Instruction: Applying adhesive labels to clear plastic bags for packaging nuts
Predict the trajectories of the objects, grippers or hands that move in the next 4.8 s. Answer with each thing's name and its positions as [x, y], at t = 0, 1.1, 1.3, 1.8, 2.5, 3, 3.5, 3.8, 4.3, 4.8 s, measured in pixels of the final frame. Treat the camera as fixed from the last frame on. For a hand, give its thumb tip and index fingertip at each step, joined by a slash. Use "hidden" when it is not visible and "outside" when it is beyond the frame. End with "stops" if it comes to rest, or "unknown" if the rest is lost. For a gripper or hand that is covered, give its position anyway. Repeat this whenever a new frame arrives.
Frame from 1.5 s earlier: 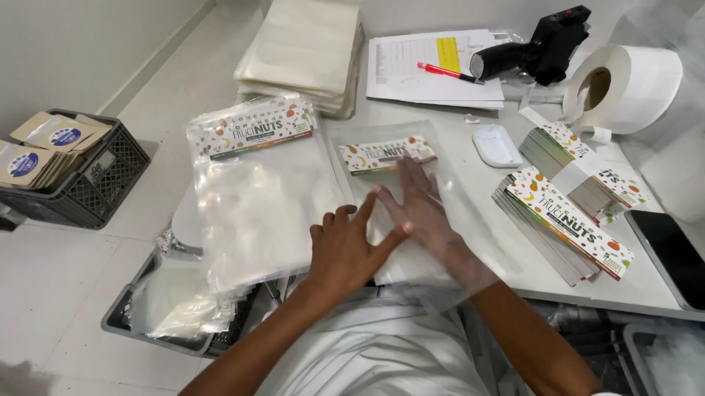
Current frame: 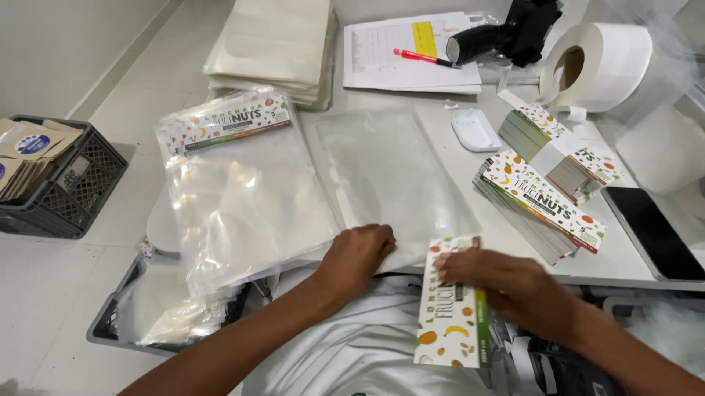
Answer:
FruciNuts label card: [452, 301] [376, 146] [376, 145] [233, 112] [214, 121] [214, 121] [214, 121] [214, 121] [214, 121] hidden
clear plastic bag: [391, 187] [392, 192] [394, 196] [256, 185] [243, 190] [243, 190] [243, 190] [243, 190] [243, 190] hidden
FruciNuts label card: [543, 200] [543, 200] [543, 200] [543, 200] [527, 186] [448, 284] [392, 173] [379, 149] [356, 142] [219, 126]
clear plastic bag: hidden hidden hidden [388, 192] [397, 191] [389, 190] [389, 187] [398, 192] [385, 210] [250, 188]
left hand: [390, 244]/[380, 254] [421, 274]/[453, 244] [401, 226]/[370, 182] [225, 207]/[186, 151] [371, 271]/[379, 280] [397, 228]/[410, 215] [422, 241]/[438, 217] [428, 253]/[446, 233] [388, 213]/[344, 180] [235, 200]/[188, 149]
right hand: [472, 284]/[443, 276] [420, 207]/[393, 164] [370, 173]/[391, 147] [456, 231]/[448, 208] [533, 217]/[534, 213] [454, 287]/[433, 266] [398, 191]/[389, 164] [374, 176]/[376, 149] [349, 182]/[366, 146] [510, 220]/[534, 207]

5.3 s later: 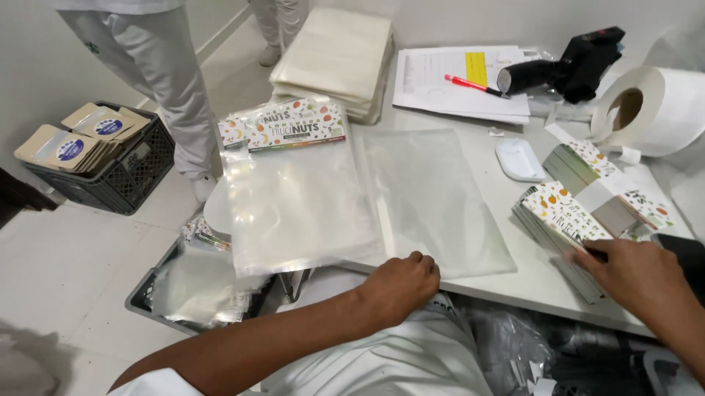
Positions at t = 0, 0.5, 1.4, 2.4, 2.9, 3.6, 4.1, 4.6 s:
FruciNuts label card: [567, 218] [518, 299] [467, 238] [413, 166] [420, 160] [363, 122] [283, 123] [283, 123]
clear plastic bag: [435, 204] [426, 203] [432, 197] [431, 205] [434, 204] [369, 194] [296, 185] [296, 185]
FruciNuts label card: hidden [568, 225] [568, 225] [568, 225] [568, 225] [568, 225] [568, 225] [558, 213]
left hand: [398, 287]/[418, 285] [409, 282]/[432, 270] [451, 263]/[467, 245] [472, 277]/[480, 266] [460, 279]/[479, 258] [358, 198]/[327, 145] [397, 246]/[388, 204] [422, 278]/[419, 282]
right hand: [572, 254]/[585, 250] [526, 319]/[500, 293] [468, 255]/[455, 239] [422, 179]/[417, 160] [427, 182]/[439, 161] [399, 300]/[397, 196] [577, 240]/[586, 253] [579, 246]/[584, 249]

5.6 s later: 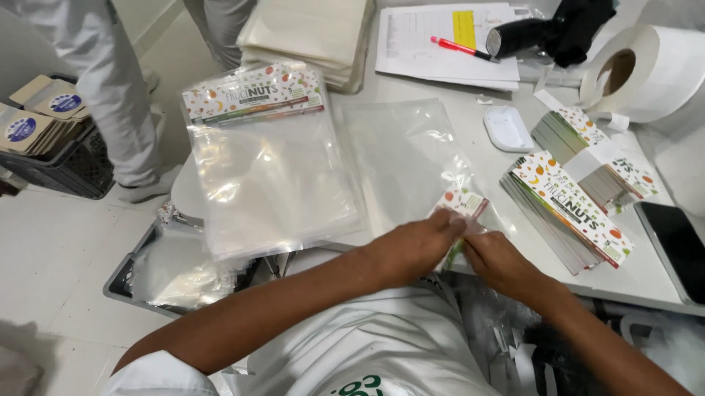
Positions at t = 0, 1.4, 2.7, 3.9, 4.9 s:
FruciNuts label card: [457, 220] [274, 83] [250, 92] [250, 92] hidden
clear plastic bag: [413, 176] [290, 169] [269, 164] [269, 164] hidden
FruciNuts label card: [572, 207] [572, 207] [444, 253] [389, 128] [249, 95]
clear plastic bag: hidden [425, 182] [411, 166] [416, 202] [269, 166]
FruciNuts label card: hidden hidden [581, 204] [581, 204] [555, 187]
left hand: [441, 253]/[462, 228] [262, 168]/[227, 107] [421, 231]/[428, 212] [396, 182]/[369, 164] [381, 267]/[402, 259]
right hand: [467, 246]/[452, 238] [430, 264]/[418, 238] [452, 270]/[440, 243] [379, 161]/[407, 129] [563, 214]/[564, 219]

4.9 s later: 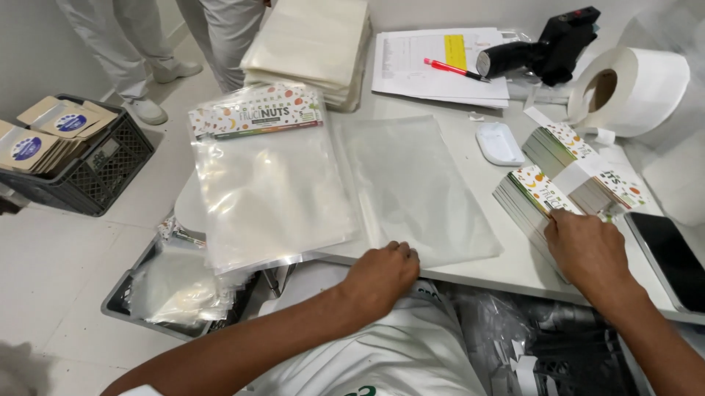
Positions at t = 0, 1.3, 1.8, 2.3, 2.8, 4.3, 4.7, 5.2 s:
FruciNuts label card: [548, 198] [400, 153] [393, 148] [266, 110] [252, 122] stops
clear plastic bag: [419, 189] [415, 193] [415, 209] [281, 184] [261, 190] stops
FruciNuts label card: hidden [566, 214] [566, 214] [566, 214] [546, 195] [437, 257] [407, 161] [395, 148]
left hand: [382, 278]/[402, 270] [460, 258]/[480, 237] [434, 247]/[407, 195] [256, 185]/[233, 126] [420, 290]/[413, 251] [432, 244]/[436, 232] [462, 249]/[475, 226] [471, 290]/[461, 219]
right hand: [557, 224]/[558, 229] [410, 193]/[411, 170] [382, 170]/[405, 147] [457, 245]/[448, 227] [572, 237]/[567, 237] [456, 261]/[432, 250] [422, 197]/[412, 159] [394, 170]/[410, 149]

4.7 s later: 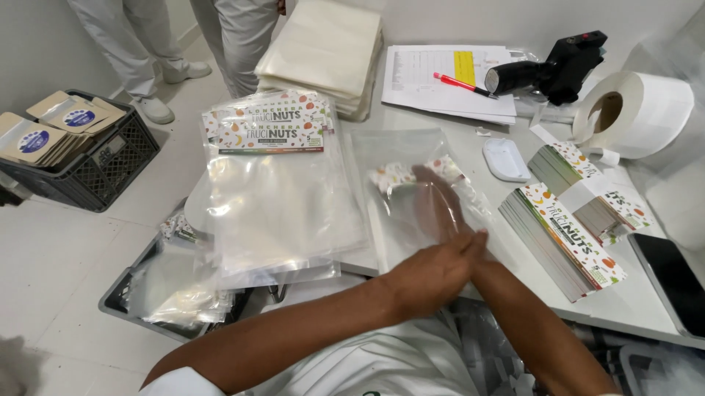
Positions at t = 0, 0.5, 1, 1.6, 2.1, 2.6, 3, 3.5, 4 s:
FruciNuts label card: [416, 174] [403, 161] [302, 106] [269, 121] stops
clear plastic bag: [424, 204] [421, 209] [308, 187] [284, 186] stops
FruciNuts label card: [573, 234] [573, 234] [573, 234] [553, 213] [562, 237] [446, 215] [413, 166] [412, 165] [403, 149]
clear plastic bag: hidden hidden [433, 202] [430, 200] [424, 204] [414, 194] [426, 204] [426, 218] [425, 222]
left hand: [467, 263]/[481, 241] [475, 305]/[467, 233] [294, 198]/[268, 141] [409, 277]/[405, 280] [431, 258]/[407, 252] [440, 250]/[453, 237] [452, 265]/[465, 256] [442, 259]/[419, 207] [425, 221]/[381, 178]
right hand: [429, 210]/[420, 172] [401, 182]/[418, 162] [419, 294]/[409, 267] [577, 252]/[569, 254] [572, 235]/[565, 225] [452, 242]/[439, 220] [415, 201]/[424, 180] [406, 197]/[406, 175] [384, 185]/[407, 158]

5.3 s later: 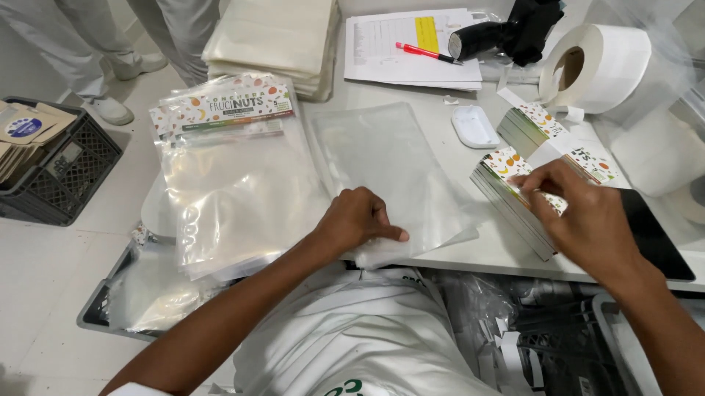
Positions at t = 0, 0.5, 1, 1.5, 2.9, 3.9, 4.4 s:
FruciNuts label card: [527, 181] [429, 213] [377, 144] [357, 129] [225, 106] stops
clear plastic bag: [391, 181] [388, 175] [389, 183] [393, 200] [248, 179] [248, 179] hidden
FruciNuts label card: hidden [541, 197] [541, 197] [541, 197] [459, 287] [378, 140] [286, 94]
clear plastic bag: hidden hidden hidden hidden [387, 180] [394, 185] [284, 173]
left hand: [407, 240]/[381, 236] [416, 231]/[428, 215] [428, 247]/[443, 232] [387, 208]/[342, 170] [412, 239]/[390, 234] [445, 258]/[441, 235] [286, 186]/[251, 129]
right hand: [529, 190]/[532, 191] [435, 224]/[435, 239] [400, 208]/[411, 203] [369, 210]/[361, 150] [465, 288]/[446, 270] [367, 167]/[390, 146] [362, 261]/[349, 233]

